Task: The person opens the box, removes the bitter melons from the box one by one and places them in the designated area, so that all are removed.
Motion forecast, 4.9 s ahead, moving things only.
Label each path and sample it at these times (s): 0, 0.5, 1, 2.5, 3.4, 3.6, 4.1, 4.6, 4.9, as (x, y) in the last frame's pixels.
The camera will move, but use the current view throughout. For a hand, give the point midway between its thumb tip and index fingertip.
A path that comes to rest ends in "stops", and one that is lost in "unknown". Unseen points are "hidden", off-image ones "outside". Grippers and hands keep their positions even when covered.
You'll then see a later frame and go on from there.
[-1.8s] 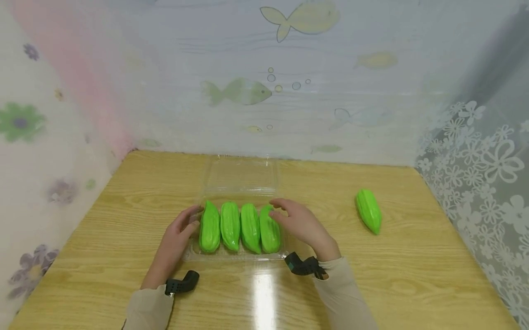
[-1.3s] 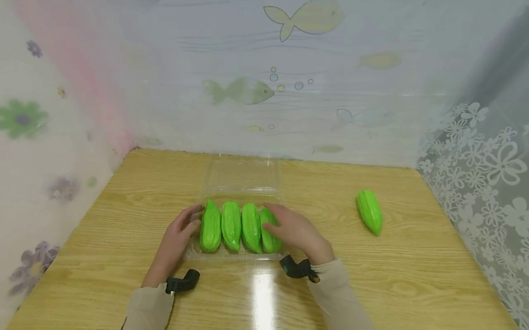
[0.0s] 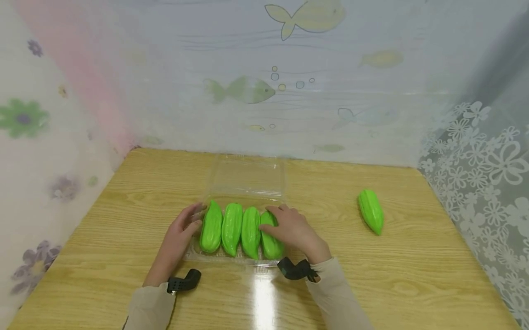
green bitter melon: (271, 236) (271, 231) (270, 234) (269, 224) (272, 220) (272, 218) (280, 208) (289, 200) (291, 198)
right hand: (260, 217) (264, 212) (260, 223) (263, 209) (270, 201) (271, 199) (280, 187) (289, 180) (291, 181)

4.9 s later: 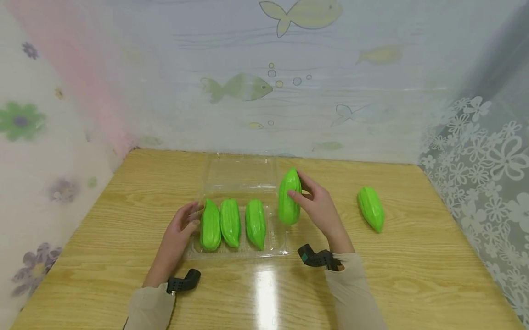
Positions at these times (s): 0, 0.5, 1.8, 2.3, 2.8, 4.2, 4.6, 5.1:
green bitter melon: (289, 197) (292, 198) (325, 191) (329, 193) (333, 197) (342, 205) stops
right hand: (290, 180) (289, 180) (323, 174) (328, 176) (331, 179) (340, 188) (342, 190) (344, 189)

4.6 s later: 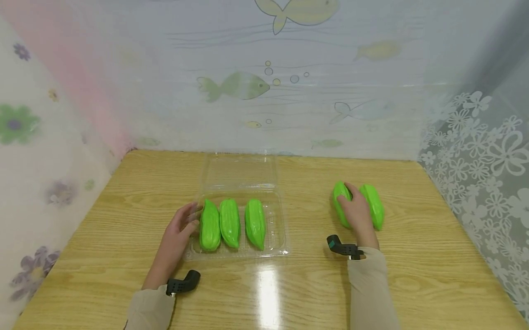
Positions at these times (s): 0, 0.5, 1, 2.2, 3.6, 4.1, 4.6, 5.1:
right hand: (341, 188) (343, 187) (343, 188) (345, 190) (348, 182) (336, 180) (321, 179) (303, 182)

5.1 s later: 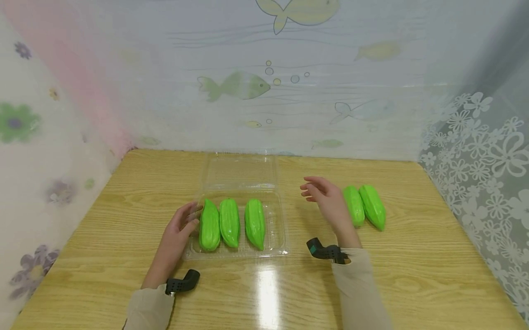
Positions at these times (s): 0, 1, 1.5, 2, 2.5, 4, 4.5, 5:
right hand: (303, 182) (273, 189) (263, 193) (251, 201) (244, 208) (240, 219) (240, 219) (243, 216)

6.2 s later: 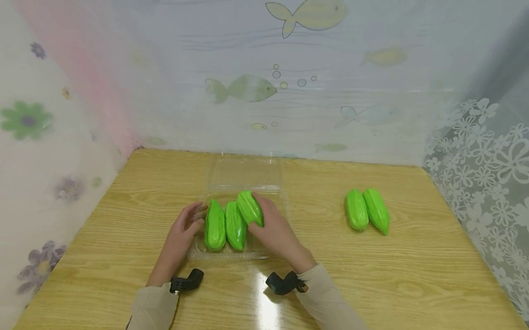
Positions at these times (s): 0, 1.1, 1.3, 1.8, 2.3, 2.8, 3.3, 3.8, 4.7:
green bitter melon: (251, 212) (256, 207) (261, 203) (277, 196) (288, 193) (297, 189) (307, 187) (312, 188) (321, 192)
right hand: (250, 207) (254, 200) (259, 196) (275, 187) (286, 182) (295, 178) (305, 177) (310, 177) (322, 175)

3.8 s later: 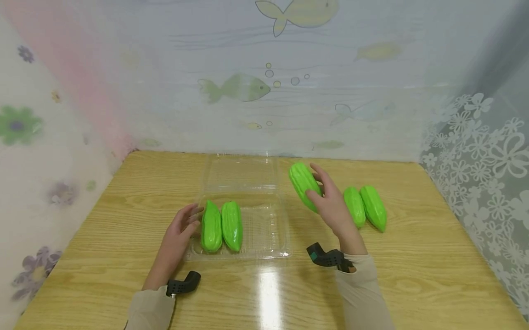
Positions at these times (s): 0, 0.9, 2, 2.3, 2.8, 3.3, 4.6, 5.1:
green bitter melon: (307, 187) (317, 191) (330, 193) (330, 193) (336, 194) (340, 194) (342, 196) (338, 199)
right hand: (305, 176) (317, 174) (329, 176) (331, 176) (337, 176) (343, 176) (341, 182) (336, 185)

